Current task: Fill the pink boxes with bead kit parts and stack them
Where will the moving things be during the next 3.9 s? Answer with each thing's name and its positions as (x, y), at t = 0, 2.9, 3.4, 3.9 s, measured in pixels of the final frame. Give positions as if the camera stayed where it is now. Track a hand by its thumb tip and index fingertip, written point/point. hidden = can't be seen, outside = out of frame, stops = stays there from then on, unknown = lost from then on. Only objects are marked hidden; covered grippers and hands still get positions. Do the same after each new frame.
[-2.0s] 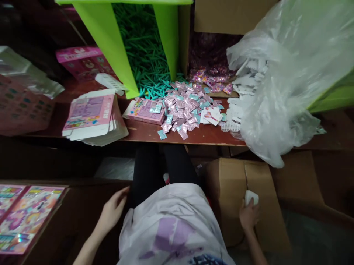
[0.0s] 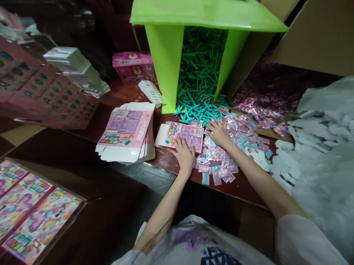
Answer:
red plastic stool: hidden (178, 228) (183, 214) (188, 202)
left hand: (192, 146)/(183, 137) (188, 210)/(185, 202) unknown
right hand: (206, 130)/(204, 126) (277, 224)/(277, 217) unknown

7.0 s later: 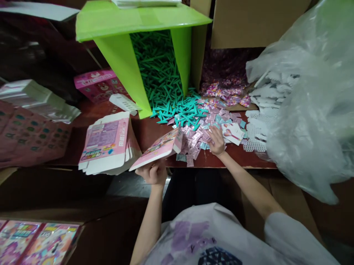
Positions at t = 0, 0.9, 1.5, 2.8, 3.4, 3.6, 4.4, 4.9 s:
open pink bead kit box: (159, 149) (186, 194) (190, 188) (190, 188) (187, 184) (188, 184) (199, 191) (195, 187)
left hand: (159, 160)/(156, 166) (192, 180)/(192, 172) (180, 154)/(174, 140) (185, 146)/(188, 144) (179, 164)/(177, 159) (180, 175)/(171, 166) (195, 177)/(187, 165) (177, 161)/(173, 154)
right hand: (207, 141)/(204, 133) (198, 143)/(201, 127) (200, 134)/(201, 128) (216, 124)/(211, 120) (216, 178)/(221, 172) (197, 192)/(196, 184) (230, 143)/(227, 140) (207, 133)/(206, 131)

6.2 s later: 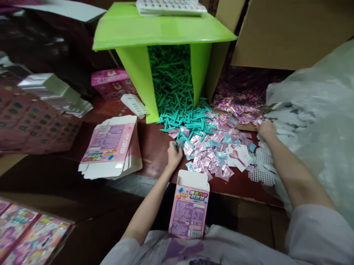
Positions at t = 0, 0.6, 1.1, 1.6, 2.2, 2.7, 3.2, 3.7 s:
teal plastic bead pen: (176, 146) (171, 144) (171, 142) (189, 172) (188, 180) hidden hidden hidden
clear bag of colorful beads: (259, 121) (297, 104) (272, 162) (256, 175) (216, 152) (179, 168) (198, 161) (189, 184)
white plastic pegboard: hidden (304, 122) (272, 182) (251, 202) (194, 178) (192, 188) hidden hidden
left hand: (180, 145)/(177, 145) (181, 153)/(173, 151) (179, 148)/(171, 145) (191, 185)/(186, 184) (179, 187)/(188, 182) (187, 184)/(185, 180) (190, 191)/(189, 194) (181, 188)/(182, 179)
right hand: (256, 127)/(262, 125) (297, 118)/(298, 116) (272, 177)/(273, 177) (257, 190)/(260, 196) (212, 164)/(215, 168) (188, 175)/(191, 175) (207, 163)/(207, 162) (185, 182)/(184, 186)

